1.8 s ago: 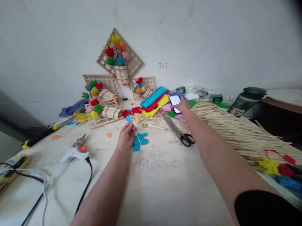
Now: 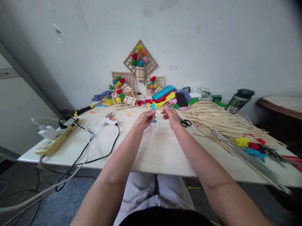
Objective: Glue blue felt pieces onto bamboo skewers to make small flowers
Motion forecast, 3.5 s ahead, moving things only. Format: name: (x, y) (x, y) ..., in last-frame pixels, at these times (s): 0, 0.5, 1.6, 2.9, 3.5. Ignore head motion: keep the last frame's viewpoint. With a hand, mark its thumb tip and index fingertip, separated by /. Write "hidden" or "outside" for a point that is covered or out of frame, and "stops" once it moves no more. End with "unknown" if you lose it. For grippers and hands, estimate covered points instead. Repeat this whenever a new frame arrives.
bamboo skewer with blue felt flower: (153, 112) (157, 121) (160, 124) stops
left hand: (155, 112)/(153, 112) (159, 122)/(157, 121) (163, 122)/(161, 121) stops
right hand: (165, 106)/(163, 110) (163, 112)/(159, 117) (159, 114)/(162, 118) stops

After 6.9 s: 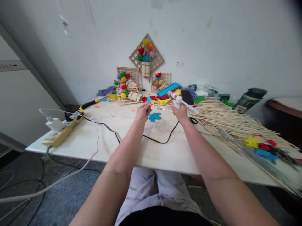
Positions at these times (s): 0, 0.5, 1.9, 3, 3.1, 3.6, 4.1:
bamboo skewer with blue felt flower: (149, 104) (154, 112) stops
white hot glue gun: (177, 100) (177, 105) (172, 109) (170, 109) stops
left hand: (151, 103)/(149, 104) (155, 111)/(154, 112) stops
right hand: (171, 106)/(173, 107) (169, 111)/(169, 111) (168, 110)/(166, 117) (165, 111)/(168, 118) stops

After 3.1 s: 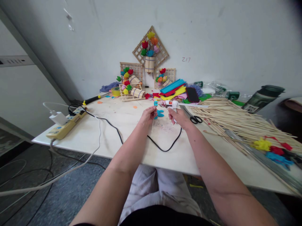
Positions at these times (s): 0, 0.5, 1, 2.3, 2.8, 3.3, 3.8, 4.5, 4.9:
bamboo skewer with blue felt flower: (155, 108) (156, 108) (155, 107) (146, 102) (144, 100) (143, 94) (148, 97) (157, 104) (160, 106)
white hot glue gun: (173, 105) (173, 105) (172, 105) (174, 106) (168, 113) (151, 111) (146, 112) (139, 114) (139, 114)
left hand: (156, 107)/(156, 108) (157, 107)/(156, 109) (156, 107)/(155, 107) (147, 101)/(146, 101) (145, 100)/(144, 101) (144, 92)/(144, 93) (150, 96)/(149, 97) (159, 103)/(158, 104) (161, 106)/(161, 106)
right hand: (167, 108)/(170, 115) (167, 108)/(170, 116) (166, 109)/(169, 116) (171, 110)/(175, 111) (169, 117)/(174, 114) (156, 117)/(155, 108) unknown

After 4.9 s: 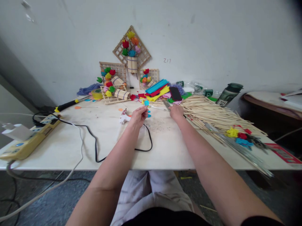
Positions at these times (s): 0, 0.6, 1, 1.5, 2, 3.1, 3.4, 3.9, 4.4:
bamboo skewer with blue felt flower: (146, 107) (147, 108) (147, 108) (155, 111) (155, 112) (151, 110) (145, 108) (143, 107) (143, 107)
left hand: (147, 107)/(147, 108) (147, 108)/(147, 108) (148, 107)/(147, 107) (155, 112)/(155, 111) (156, 113)/(155, 112) (152, 110)/(151, 109) (146, 107)/(145, 107) stops
right hand: (172, 110)/(169, 110) (171, 105)/(171, 108) (175, 91)/(173, 92) (158, 106)/(159, 108) (156, 106)/(159, 108) (154, 107)/(154, 109) (150, 116)/(151, 119) stops

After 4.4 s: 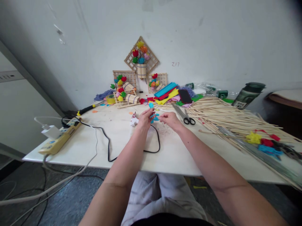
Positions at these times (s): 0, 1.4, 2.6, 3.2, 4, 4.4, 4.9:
right hand: (158, 118)/(160, 120) (156, 121)/(156, 123) stops

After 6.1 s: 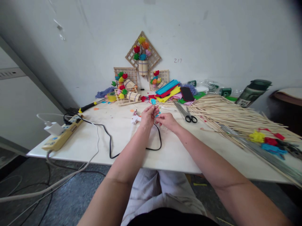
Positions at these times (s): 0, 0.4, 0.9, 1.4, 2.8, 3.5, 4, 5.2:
bamboo skewer with blue felt flower: (154, 106) (154, 106) (138, 101) (134, 99) (149, 108) stops
white hot glue gun: (136, 118) (136, 118) (136, 118) hidden (169, 106) stops
left hand: (155, 106)/(154, 105) (154, 106)/(154, 105) (138, 99)/(138, 98) (135, 97)/(134, 96) (150, 106)/(149, 106) stops
right hand: (155, 119)/(156, 121) (159, 115)/(158, 117) (150, 121)/(149, 116) unknown

